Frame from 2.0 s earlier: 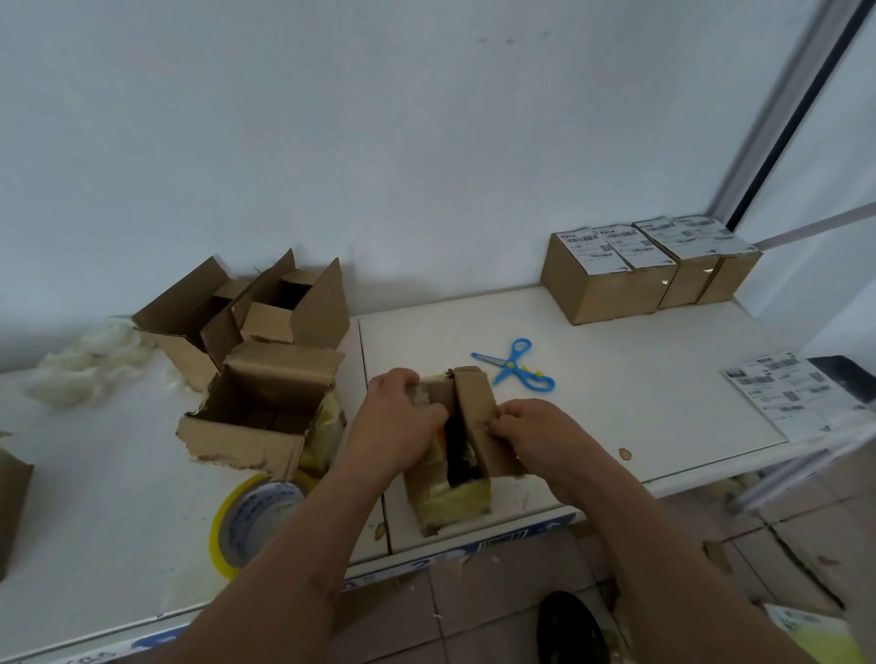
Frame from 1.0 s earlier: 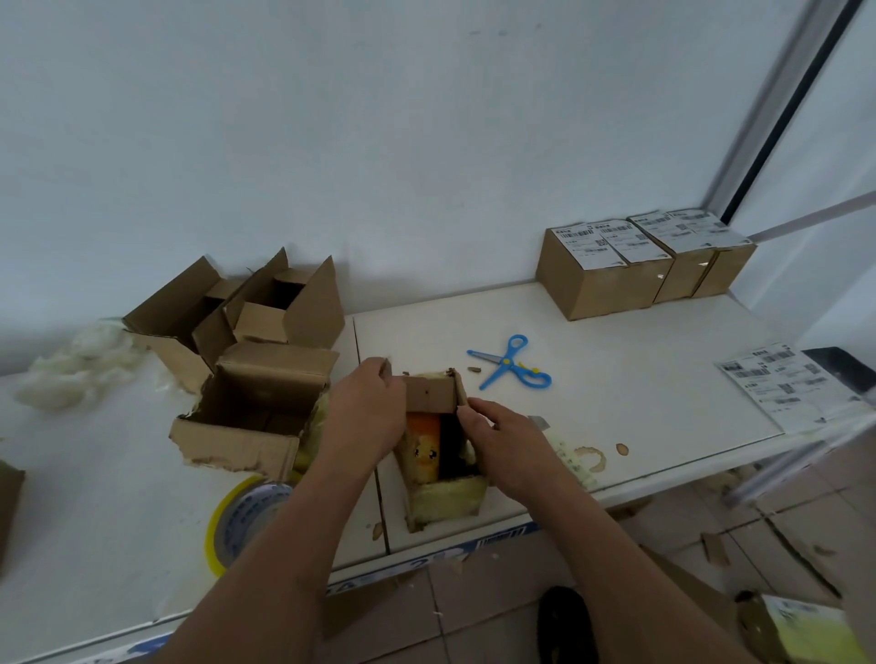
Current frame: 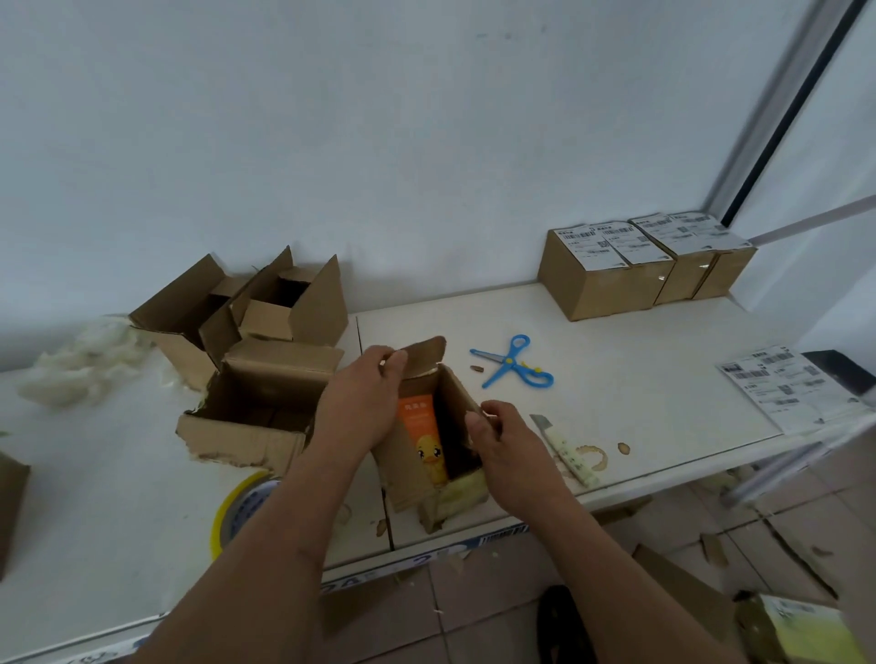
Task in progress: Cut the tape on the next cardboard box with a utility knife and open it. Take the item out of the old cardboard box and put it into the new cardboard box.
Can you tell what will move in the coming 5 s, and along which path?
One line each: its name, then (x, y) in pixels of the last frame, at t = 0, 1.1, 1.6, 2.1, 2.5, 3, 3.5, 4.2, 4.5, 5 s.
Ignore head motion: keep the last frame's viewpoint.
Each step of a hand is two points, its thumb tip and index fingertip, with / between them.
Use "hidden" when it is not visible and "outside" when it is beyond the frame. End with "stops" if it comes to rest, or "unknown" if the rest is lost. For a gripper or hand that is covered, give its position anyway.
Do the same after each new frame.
worn taped cardboard box: (430, 441) (402, 452) (392, 437) (343, 453) (311, 446) (304, 438) (300, 438) (290, 436) stops
new brown cardboard box: (292, 301) (292, 301) (292, 301) (292, 301) (292, 301) (292, 301) (285, 299) (447, 380) (466, 410) (455, 435)
left hand: (401, 347)/(397, 348) (375, 370)/(368, 375) (357, 361)/(362, 361) (309, 373)/(321, 377) (279, 370)/(288, 367) (264, 345)/(274, 356) (261, 331)/(271, 327) (428, 338)/(426, 323) (454, 378)/(454, 379) (465, 415)/(455, 446)
right hand: (471, 410)/(477, 402) (408, 445)/(426, 417) (436, 429)/(420, 418) (366, 432)/(372, 416) (328, 426)/(340, 407) (318, 325)/(333, 370) (300, 294)/(312, 320) (497, 358)/(501, 398) (517, 395)/(515, 421) (509, 414)/(512, 442)

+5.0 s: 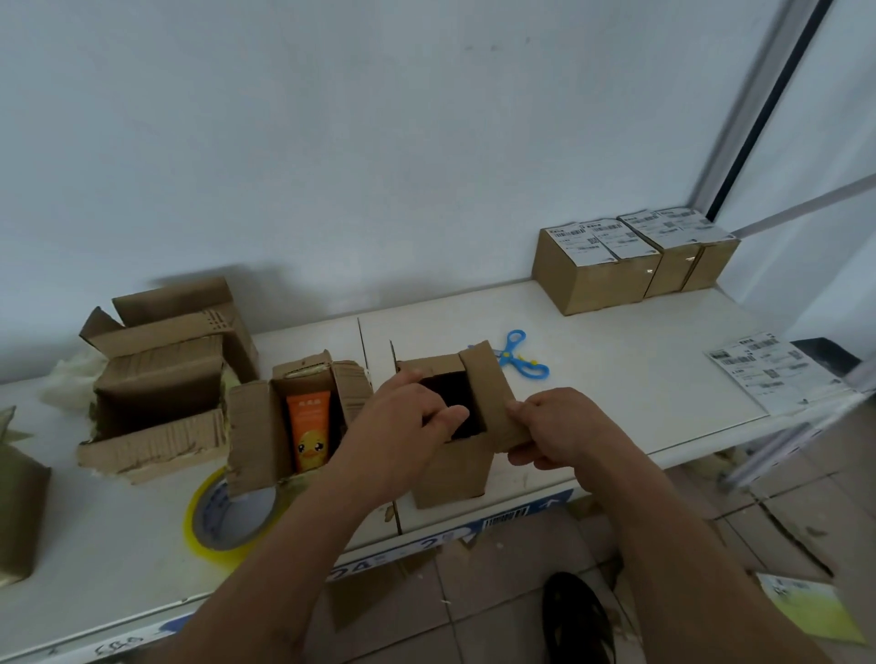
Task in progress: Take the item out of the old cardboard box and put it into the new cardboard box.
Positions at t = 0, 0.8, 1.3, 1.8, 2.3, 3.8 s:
new brown cardboard box: (456, 422) (467, 425) (472, 421) (470, 419) (474, 423) (465, 419)
left hand: (464, 401)/(456, 431) (488, 476)/(430, 369) (487, 472)/(427, 369) (484, 466)/(426, 369) (485, 464)/(437, 377) (375, 364)/(377, 351)
right hand: (506, 401)/(509, 427) (484, 378)/(473, 351) (472, 354)/(470, 344) (478, 343)/(467, 343) (471, 347)/(471, 357) (471, 340)/(470, 338)

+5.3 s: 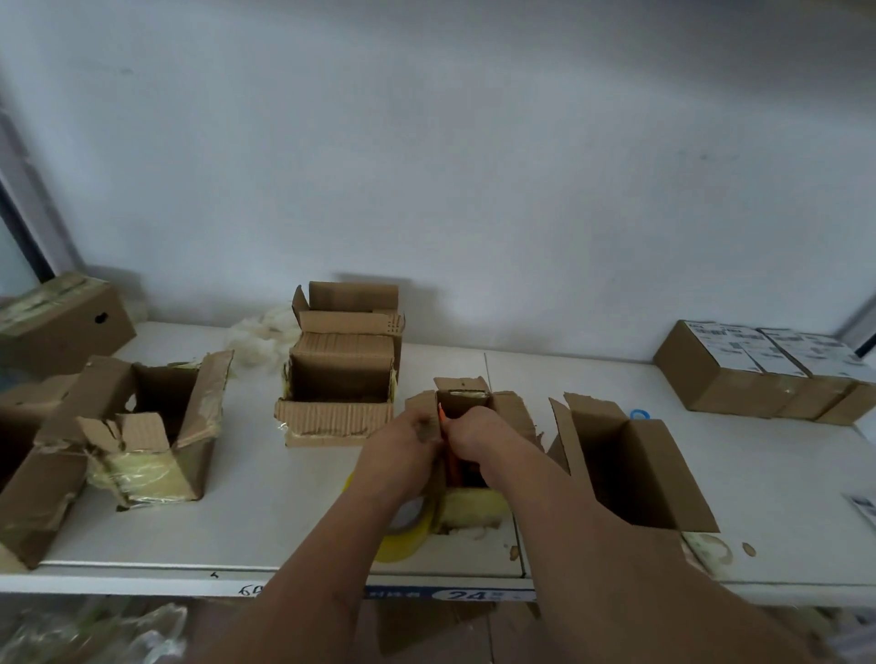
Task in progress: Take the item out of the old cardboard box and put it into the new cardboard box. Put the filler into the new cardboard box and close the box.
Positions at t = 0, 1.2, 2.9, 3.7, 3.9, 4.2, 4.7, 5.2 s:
worn taped cardboard box: (468, 465) (478, 450) (483, 435) stops
orange tube with duck picture: (446, 438) (508, 400) (613, 476) (604, 485) stops
new brown cardboard box: (627, 472) (627, 472) (611, 496) (625, 478) stops
large wad of white filler: (257, 344) (257, 344) (257, 344) (257, 344) (257, 344) (257, 344) (247, 341) (238, 339)
left hand: (437, 425)/(440, 414) (430, 408)/(437, 387) (585, 441)/(584, 421) (534, 414)/(527, 409) (465, 416)/(463, 404) (336, 380)/(339, 370) (193, 304)/(194, 306) (194, 346)/(193, 351)
right hand: (444, 420)/(444, 437) (531, 362)/(515, 385) (619, 442)/(619, 465) (571, 429)/(563, 426) (500, 412)/(492, 414) (378, 363)/(374, 369) (240, 328)/(245, 335) (235, 356)/(251, 333)

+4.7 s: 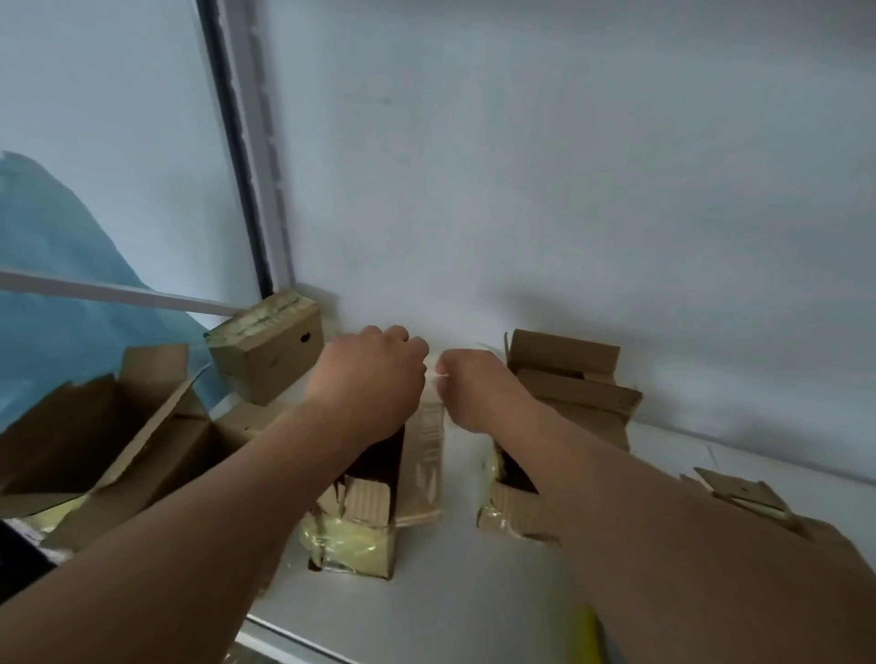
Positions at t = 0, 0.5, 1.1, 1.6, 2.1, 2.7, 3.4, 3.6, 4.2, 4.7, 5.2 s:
large wad of white filler: (437, 385) (420, 379) (460, 339) outside outside outside outside outside hidden hidden hidden
left hand: (419, 350)/(414, 351) (393, 388)/(387, 390) (430, 376)/(420, 371) (847, 628)/(794, 610) outside outside outside outside (669, 494)/(644, 490) (427, 344)/(412, 344) (393, 375)/(381, 380)
right hand: (446, 378)/(446, 384) (418, 399)/(430, 373) (450, 304)/(486, 332) outside outside outside outside outside (752, 486)/(721, 495) (453, 366)/(440, 361) (416, 396)/(421, 364)

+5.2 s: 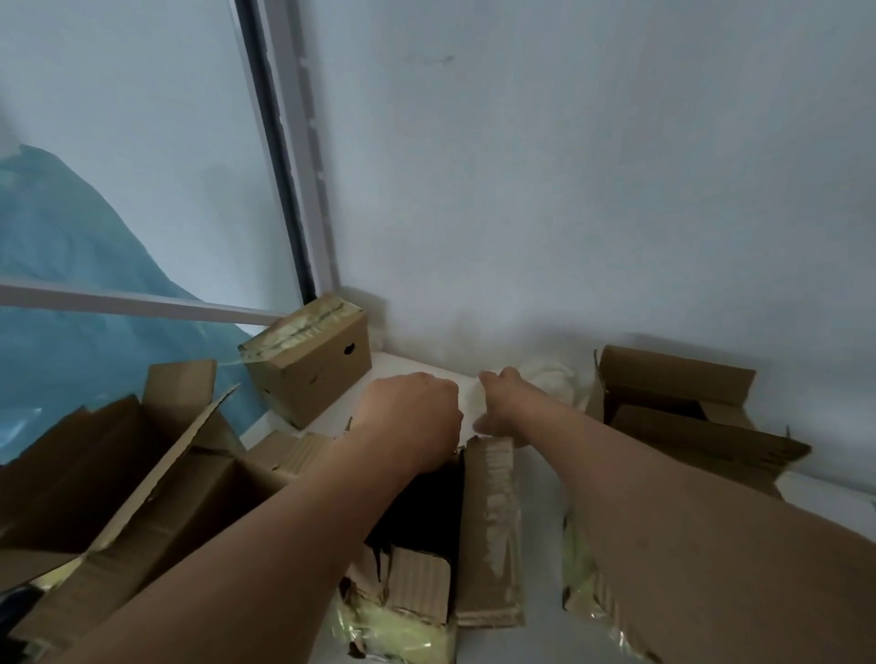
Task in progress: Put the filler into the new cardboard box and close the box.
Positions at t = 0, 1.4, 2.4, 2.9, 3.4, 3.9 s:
small wad of white filler: hidden hidden (540, 386) (532, 414) (688, 425) hidden
clear crumpled plastic wrap: hidden (585, 448) (579, 528) stops
left hand: (455, 400)/(441, 407) (506, 387)/(499, 396) (521, 378)/(506, 381) (510, 388)/(494, 391) (652, 381)/(618, 386) outside
right hand: (480, 421)/(483, 381) (586, 431)/(587, 433) (540, 415)/(551, 396) (530, 443)/(539, 443) (698, 408)/(692, 392) unknown

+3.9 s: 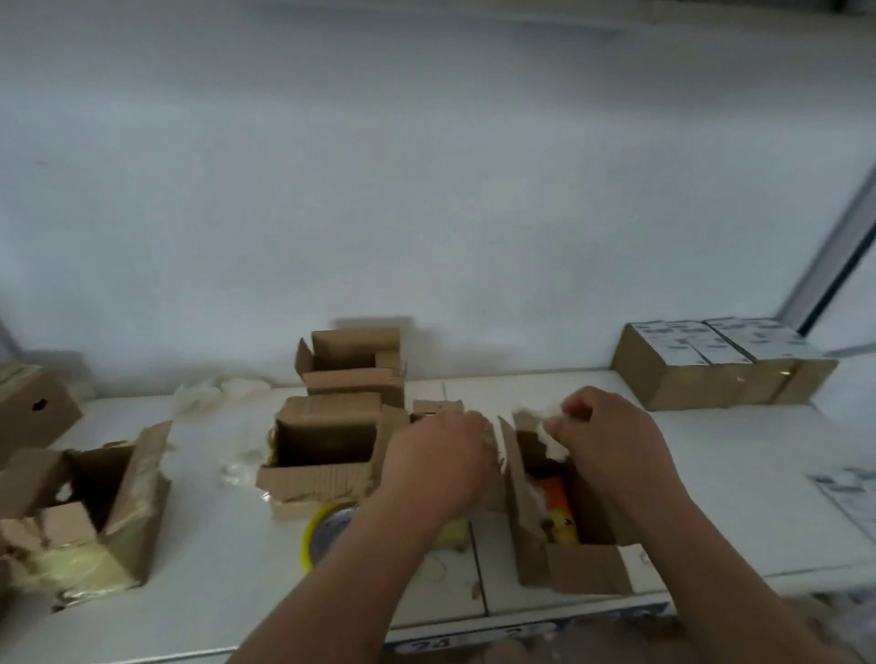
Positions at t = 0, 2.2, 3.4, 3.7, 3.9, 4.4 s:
small wad of white filler: (547, 431) (583, 500) stops
left hand: (483, 435)/(477, 438) (534, 473)/(531, 444) (547, 584)/(519, 449) (562, 535)/(516, 450) (559, 522)/(512, 448) (578, 527)/(555, 443)
right hand: (548, 418)/(554, 419) (566, 455)/(560, 456) (604, 421)/(585, 427) (628, 414)/(580, 438) (615, 416)/(578, 448) (593, 439)/(581, 450)

